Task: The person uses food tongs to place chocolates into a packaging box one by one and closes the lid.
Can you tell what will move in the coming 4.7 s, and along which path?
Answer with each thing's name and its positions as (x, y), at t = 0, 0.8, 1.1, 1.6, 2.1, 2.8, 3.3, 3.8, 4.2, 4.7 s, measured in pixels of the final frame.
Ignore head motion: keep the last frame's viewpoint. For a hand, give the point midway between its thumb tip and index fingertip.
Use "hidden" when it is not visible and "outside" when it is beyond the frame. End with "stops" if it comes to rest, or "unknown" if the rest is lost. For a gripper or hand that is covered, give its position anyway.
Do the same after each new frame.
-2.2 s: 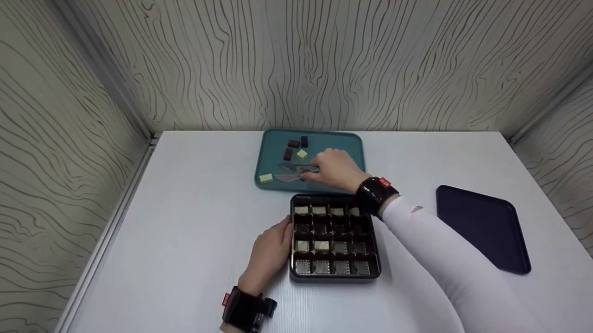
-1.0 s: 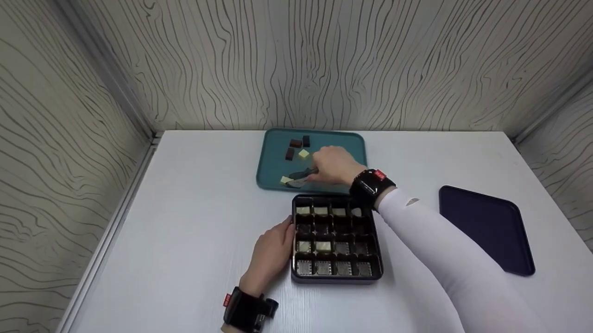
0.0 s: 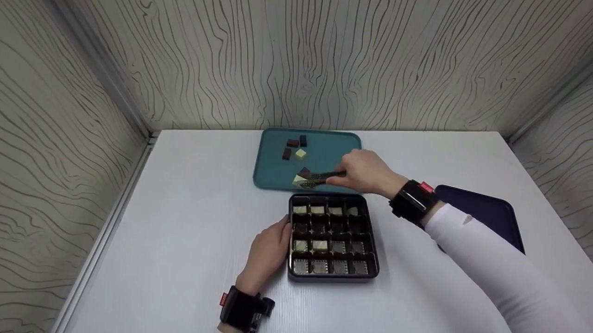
metal food tongs: hidden (362, 227) (363, 233) (354, 238) (346, 239) (350, 234) (360, 191) (335, 162) (318, 155) (317, 156)
white chocolate piece: hidden (339, 232) (341, 239) (341, 242) stops

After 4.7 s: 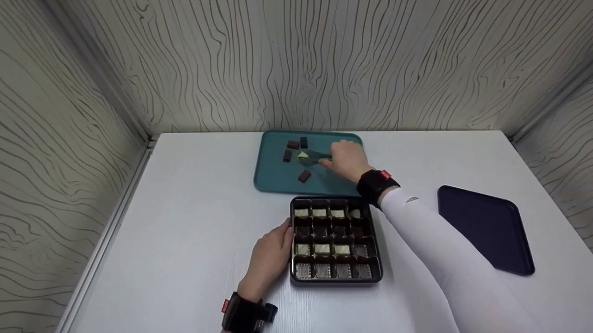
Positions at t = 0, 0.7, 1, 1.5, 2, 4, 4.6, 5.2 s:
metal food tongs: (318, 158) (353, 173) (352, 174) (367, 177) (385, 208) (361, 247) (386, 220) (351, 180)
white chocolate piece: (303, 155) (338, 175) (337, 175) (344, 177) (356, 210) (361, 251) stops
right hand: (336, 170) (371, 183) (371, 183) (385, 193) (407, 223) (379, 241) (405, 230) (371, 194)

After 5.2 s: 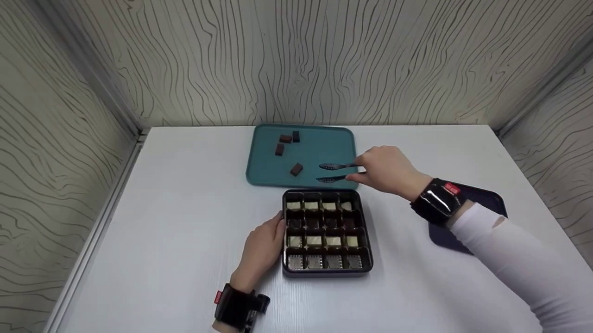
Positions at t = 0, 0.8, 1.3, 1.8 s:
metal food tongs: (343, 172) (309, 164) (307, 167) hidden
right hand: (362, 186) (329, 175) (326, 176) unknown

